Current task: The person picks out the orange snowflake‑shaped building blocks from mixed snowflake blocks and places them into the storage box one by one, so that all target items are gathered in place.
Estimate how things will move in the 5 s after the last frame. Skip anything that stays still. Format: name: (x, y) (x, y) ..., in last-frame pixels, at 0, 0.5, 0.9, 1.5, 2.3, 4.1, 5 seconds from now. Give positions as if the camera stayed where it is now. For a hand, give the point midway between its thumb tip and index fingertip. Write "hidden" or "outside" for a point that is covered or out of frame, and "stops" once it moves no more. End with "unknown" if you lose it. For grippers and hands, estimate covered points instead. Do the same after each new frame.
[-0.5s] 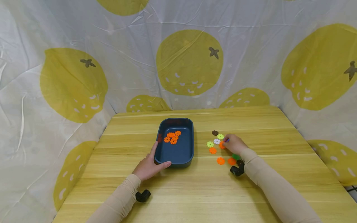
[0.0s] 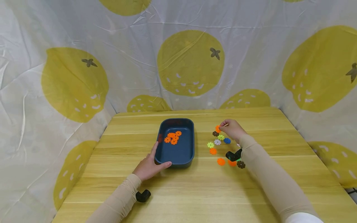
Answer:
orange snowflake block: (218, 129) (198, 120) (183, 121) (179, 132) stops
orange snowflake block: (221, 162) (221, 162) (221, 162) (221, 162) (221, 162) (223, 145) (188, 125)
right hand: (216, 128) (196, 119) (181, 120) (175, 124) (193, 131) (218, 147) (184, 127)

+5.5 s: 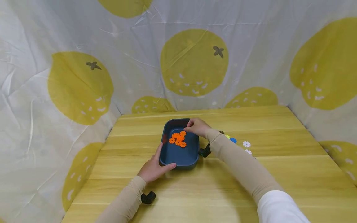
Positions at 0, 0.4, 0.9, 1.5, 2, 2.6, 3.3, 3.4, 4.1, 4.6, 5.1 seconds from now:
orange snowflake block: (239, 163) (239, 163) (239, 163) (239, 163) (238, 161) (238, 160) (223, 125) (218, 123) (189, 122) (186, 136) (186, 136)
right hand: (182, 130) (187, 130) (206, 135) (227, 156) (234, 164) (233, 158) (220, 123) (215, 121) (186, 120) (185, 123) (187, 123)

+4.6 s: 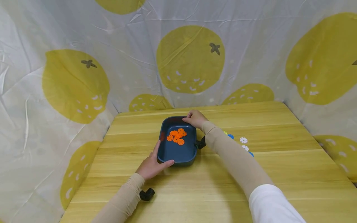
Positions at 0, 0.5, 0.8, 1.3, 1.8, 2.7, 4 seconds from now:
orange snowflake block: (216, 148) (216, 148) (216, 148) (216, 148) (216, 148) (216, 147) (189, 120)
right hand: (182, 120) (184, 121) (189, 122) (201, 133) (211, 146) (213, 145) (185, 119)

